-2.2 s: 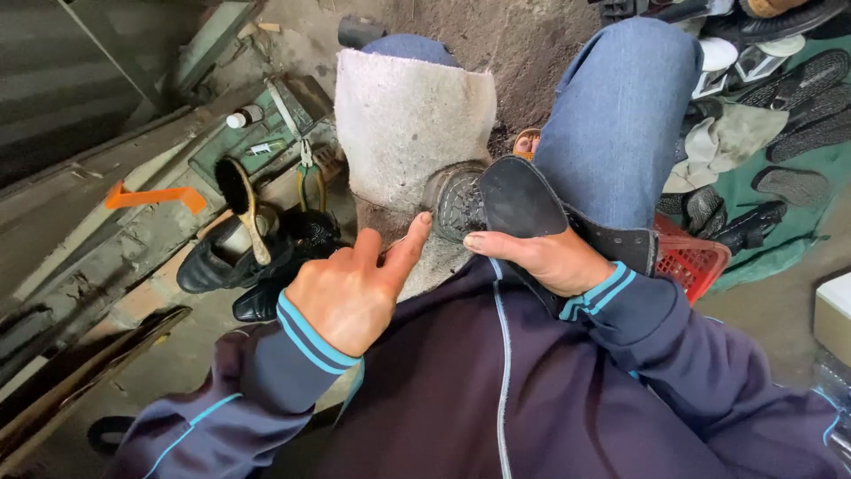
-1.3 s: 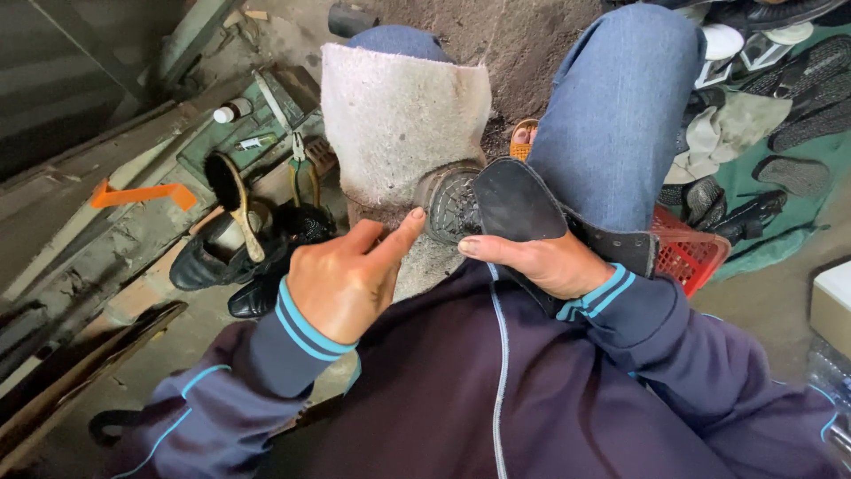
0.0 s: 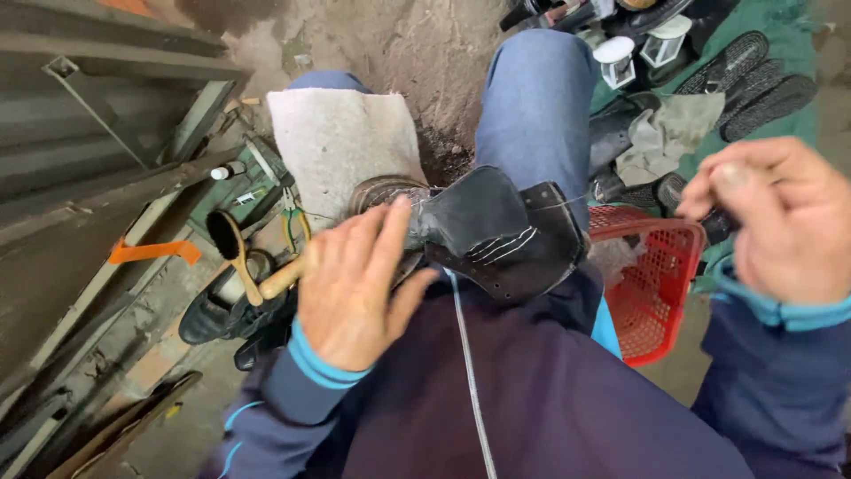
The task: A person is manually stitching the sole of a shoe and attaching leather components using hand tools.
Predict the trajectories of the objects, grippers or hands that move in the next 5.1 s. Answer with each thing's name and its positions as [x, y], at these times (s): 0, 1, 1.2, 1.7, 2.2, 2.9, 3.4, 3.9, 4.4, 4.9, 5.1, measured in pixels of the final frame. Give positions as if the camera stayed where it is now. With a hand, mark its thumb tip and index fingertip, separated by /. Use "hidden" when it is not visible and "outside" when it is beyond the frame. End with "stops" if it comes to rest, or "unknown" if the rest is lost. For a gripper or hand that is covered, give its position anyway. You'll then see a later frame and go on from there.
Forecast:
black leather boot: [479, 229] [464, 225] [464, 226] [445, 222] [450, 222] [424, 219] [433, 212] [438, 207] [442, 207] stops
thin dark stitching thread: [585, 198] [591, 237] hidden hidden hidden hidden hidden hidden hidden hidden hidden
left hand: [435, 271]/[403, 200] [413, 214]/[361, 163] [410, 214]/[362, 161] [406, 216]/[363, 161] [404, 246]/[347, 173] [318, 238]/[338, 221] [327, 235]/[347, 226] [336, 224]/[358, 215] [346, 234]/[361, 223] [347, 243]/[345, 233] [359, 241]/[354, 235]
right hand: [722, 166]/[712, 164] [632, 253]/[620, 250] [610, 236]/[604, 234] [471, 261]/[474, 258] [470, 222]/[458, 224] [405, 198]/[385, 198] [407, 217]/[389, 202] [408, 211]/[386, 198] [416, 211]/[390, 201] [427, 225]/[435, 221] [432, 216]/[456, 233]

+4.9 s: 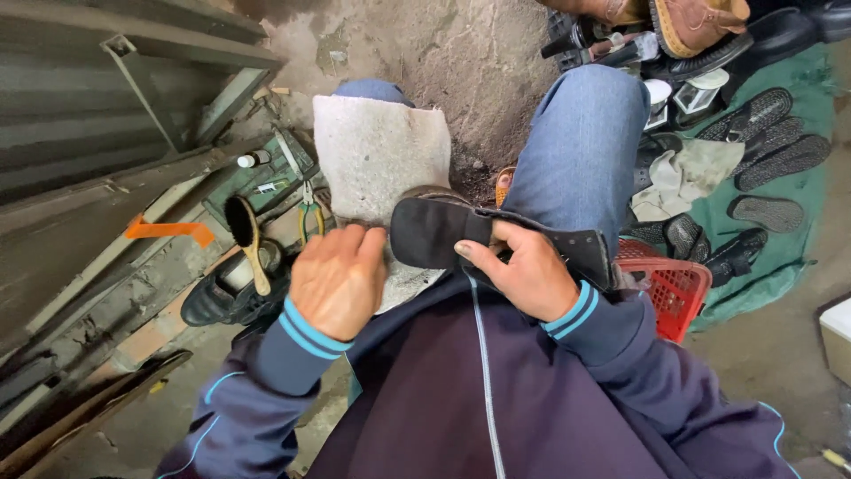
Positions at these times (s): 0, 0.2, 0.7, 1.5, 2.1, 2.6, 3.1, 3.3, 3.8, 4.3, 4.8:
wooden-handled stitching awl: hidden hidden [376, 237] [368, 249] [362, 257] [373, 251] [386, 252] [381, 250] [389, 247] [399, 257] [387, 254]
left hand: [379, 253]/[378, 243] [390, 252]/[387, 246] [395, 242]/[357, 252] [391, 252]/[346, 271] [369, 262]/[372, 257] [372, 256]/[380, 238] [380, 263]/[387, 246] [374, 261]/[379, 245] [383, 257]/[387, 244] [390, 253]/[406, 252] [375, 261]/[389, 262]
right hand: [460, 246]/[467, 241] [466, 237]/[486, 256] [468, 228]/[490, 250] [438, 283]/[460, 208] [446, 208]/[436, 171] [432, 216]/[425, 178] [427, 213]/[427, 178] [428, 210]/[426, 178] [430, 202]/[426, 177] [416, 252]/[426, 181] [418, 244]/[433, 179]

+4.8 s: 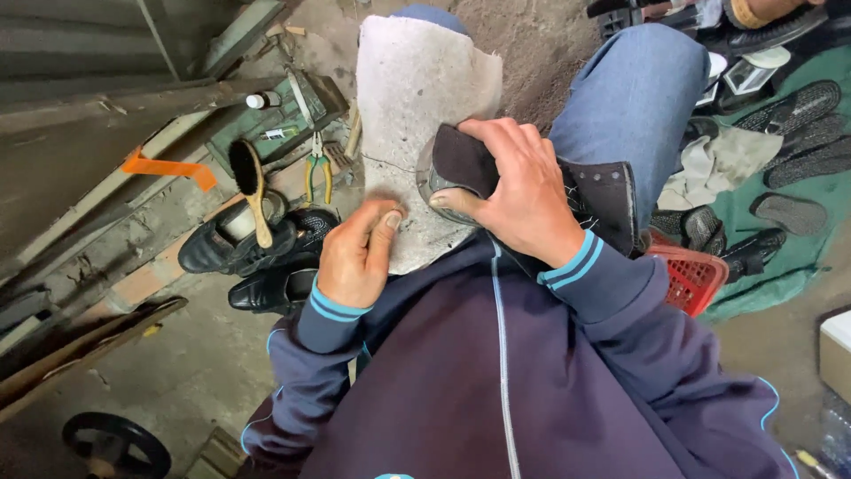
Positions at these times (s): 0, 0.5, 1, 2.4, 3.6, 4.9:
black leather boot: [516, 189] [513, 191] [514, 189] [517, 189] [515, 192] [537, 198]
wooden-handled stitching awl: [402, 208] [389, 203] [375, 197] [372, 195] hidden hidden
thin dark stitching thread: [396, 169] [398, 172] [396, 183] [397, 175] [384, 215] hidden
left hand: [389, 213]/[403, 216] [408, 189]/[410, 214] [367, 206]/[389, 230] [386, 191]/[390, 181] [277, 288]/[263, 332] [447, 175]/[418, 146]
right hand: [436, 199]/[460, 129] [429, 202]/[457, 131] [422, 202]/[459, 132] [426, 198]/[463, 129] [425, 194]/[468, 133] [546, 229]/[546, 231]

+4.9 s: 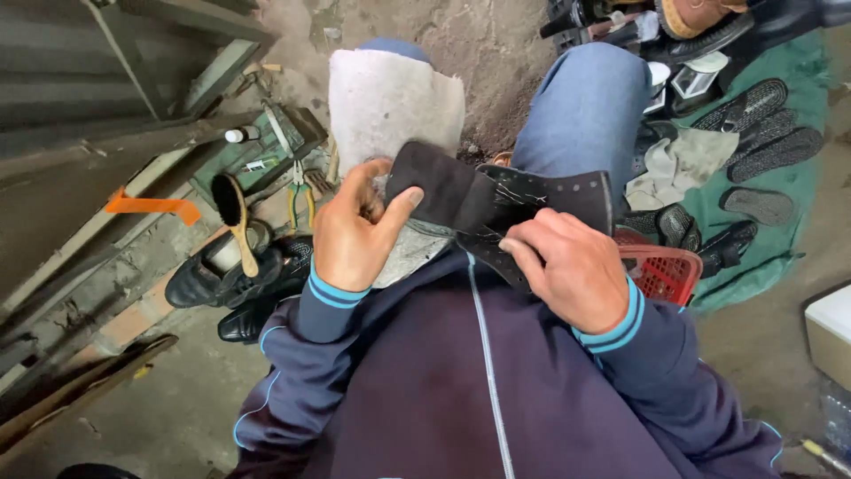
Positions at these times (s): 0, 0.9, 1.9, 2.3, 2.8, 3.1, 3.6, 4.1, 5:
black leather boot: [499, 206] [500, 216] [487, 206] [472, 206] [486, 213] [491, 213] [476, 209] [485, 211] [489, 199]
wooden-handled stitching awl: hidden hidden [346, 241] [358, 233] [191, 311] [127, 341] [235, 281] [390, 196] [451, 255]
thin dark stitching thread: hidden [647, 247] [366, 188] [376, 190] [368, 211] [386, 212] [370, 209] [581, 251] [354, 222]
left hand: [412, 190]/[384, 166] [412, 189]/[370, 159] [353, 213]/[349, 200] [365, 198]/[355, 171] [237, 258]/[232, 243] [165, 322]/[152, 334] [352, 222]/[322, 199] [409, 208]/[383, 177] [443, 222]/[448, 207]
right hand: [511, 234]/[511, 236] [785, 223]/[794, 225] [395, 209]/[389, 165] [463, 179]/[472, 133] [528, 235]/[521, 216] [497, 242]/[500, 219] [510, 251]/[515, 268] [616, 252]/[615, 265] [501, 231]/[502, 231]

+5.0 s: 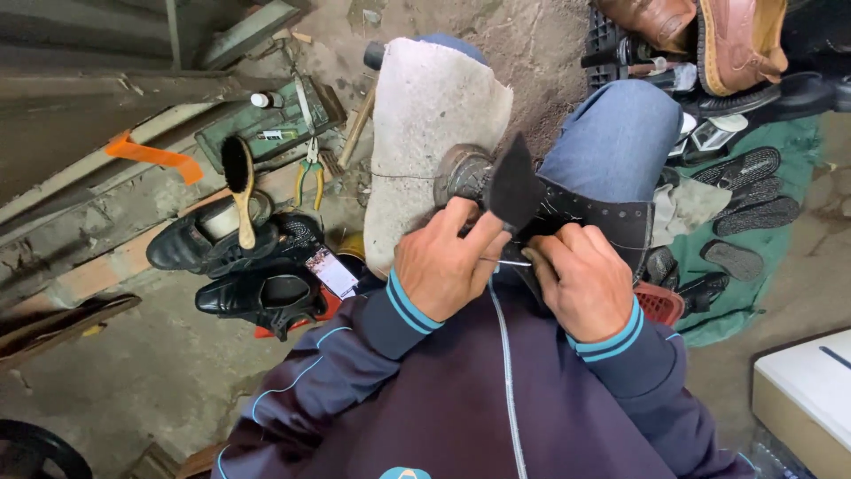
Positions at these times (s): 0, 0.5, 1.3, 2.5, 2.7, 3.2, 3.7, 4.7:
wooden-handled stitching awl: [503, 262] [464, 209] hidden hidden hidden [508, 248] hidden hidden
left hand: [502, 228]/[507, 215] [503, 214]/[459, 147] [435, 203]/[430, 168] [431, 200]/[428, 179] [426, 206]/[428, 200] [492, 234]/[490, 232] [444, 225]/[441, 175] [371, 204]/[360, 175]
right hand: [535, 246]/[536, 246] [525, 237]/[537, 239] [602, 281]/[592, 306] [573, 282]/[557, 269] [575, 283]/[573, 285] [543, 237]/[543, 214] [535, 241]/[524, 243] [527, 235]/[512, 226]

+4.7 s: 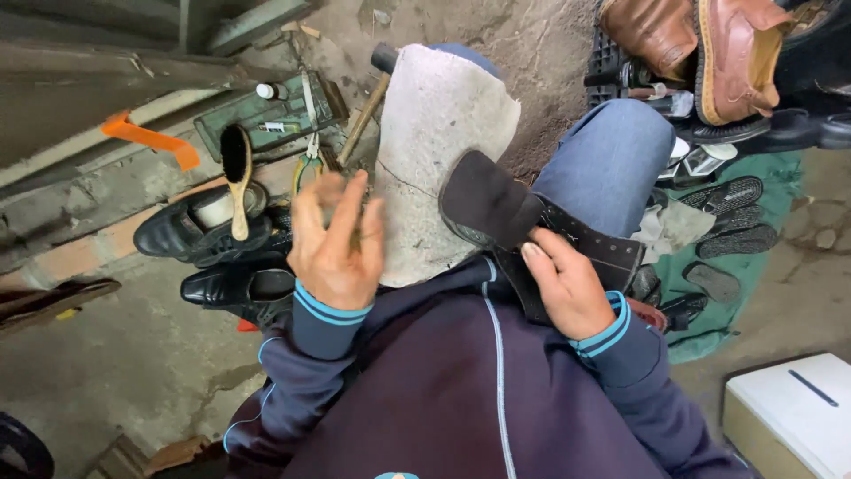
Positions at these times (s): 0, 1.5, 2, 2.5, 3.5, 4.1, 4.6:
black leather boot: [535, 226] [534, 228] [531, 231] [526, 233] [517, 244] [526, 257] [523, 232]
wooden-handled stitching awl: hidden [412, 243] [420, 242] [441, 235] [435, 271] hidden hidden
thin dark stitching thread: [402, 182] [389, 183] [394, 186] [400, 193] [383, 254] [392, 222] [399, 197]
left hand: [381, 204]/[373, 175] [416, 221]/[435, 202] [420, 216]/[440, 208] [459, 207]/[436, 248] [447, 246]/[433, 289] [424, 231]/[414, 257] [368, 230]/[363, 196]
right hand: [529, 245]/[514, 235] [534, 237]/[528, 249] [523, 252]/[524, 259] [527, 262]/[525, 266] [501, 226]/[476, 237] [511, 233]/[488, 239] [516, 202]/[493, 200]

